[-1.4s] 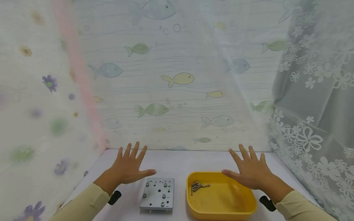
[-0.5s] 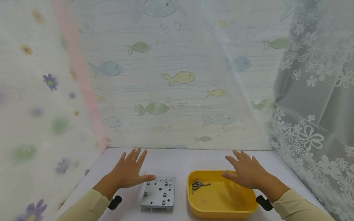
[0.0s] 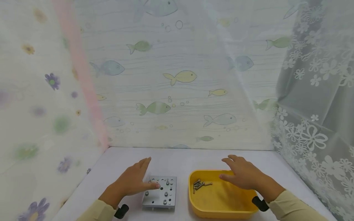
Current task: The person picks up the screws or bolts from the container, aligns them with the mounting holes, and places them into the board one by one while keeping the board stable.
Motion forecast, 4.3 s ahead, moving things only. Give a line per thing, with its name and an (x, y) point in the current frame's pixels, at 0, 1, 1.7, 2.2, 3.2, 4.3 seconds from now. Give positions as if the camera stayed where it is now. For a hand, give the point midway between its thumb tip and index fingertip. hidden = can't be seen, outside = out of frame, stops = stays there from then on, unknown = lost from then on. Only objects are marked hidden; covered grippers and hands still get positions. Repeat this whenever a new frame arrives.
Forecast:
silver socket-head screw: hidden hidden hidden hidden (203, 189) (200, 180)
left hand: (153, 171) (154, 180) (150, 189) (151, 189) stops
right hand: (218, 169) (212, 176) (204, 181) (202, 184) (206, 187) (202, 176)

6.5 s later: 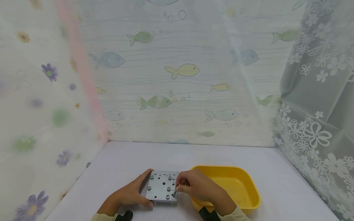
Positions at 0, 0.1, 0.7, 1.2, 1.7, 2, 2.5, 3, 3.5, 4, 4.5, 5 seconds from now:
right hand: (175, 189) (174, 189) (173, 189) (170, 191) (170, 193) (171, 193) (170, 194) (171, 195) (171, 195) (170, 191) (177, 181) (185, 176)

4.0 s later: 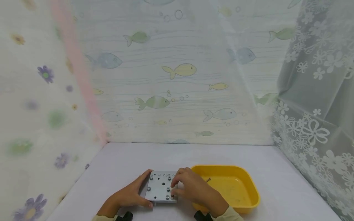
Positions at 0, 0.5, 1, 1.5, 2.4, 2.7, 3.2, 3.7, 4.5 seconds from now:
right hand: (170, 191) (176, 181) (184, 176) (189, 174) (196, 177) (197, 180) (201, 182) stops

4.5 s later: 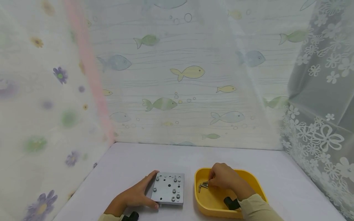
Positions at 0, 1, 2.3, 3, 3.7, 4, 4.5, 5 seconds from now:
silver socket-head screw: (206, 183) (201, 170) (187, 165) (177, 172) (172, 179) (171, 181) stops
right hand: (208, 184) (202, 169) (188, 165) (178, 171) (172, 178) stops

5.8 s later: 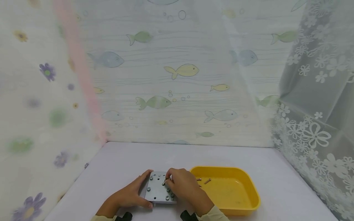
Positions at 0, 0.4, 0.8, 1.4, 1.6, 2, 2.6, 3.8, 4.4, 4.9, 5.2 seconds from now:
right hand: (164, 181) (163, 183) (162, 184) (161, 185) (161, 185) (161, 186) (161, 185) (159, 181) (169, 174) (187, 172) (194, 170)

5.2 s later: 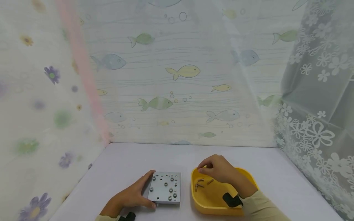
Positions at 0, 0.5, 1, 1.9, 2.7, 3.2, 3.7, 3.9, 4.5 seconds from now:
silver socket-head screw: (210, 182) (210, 182) (210, 182) (212, 181) (212, 182) (212, 181) (211, 177) (209, 174) (197, 163)
right hand: (196, 170) (202, 174) (205, 176) (213, 183) (215, 185) (215, 183) (213, 179) (211, 176) (200, 164)

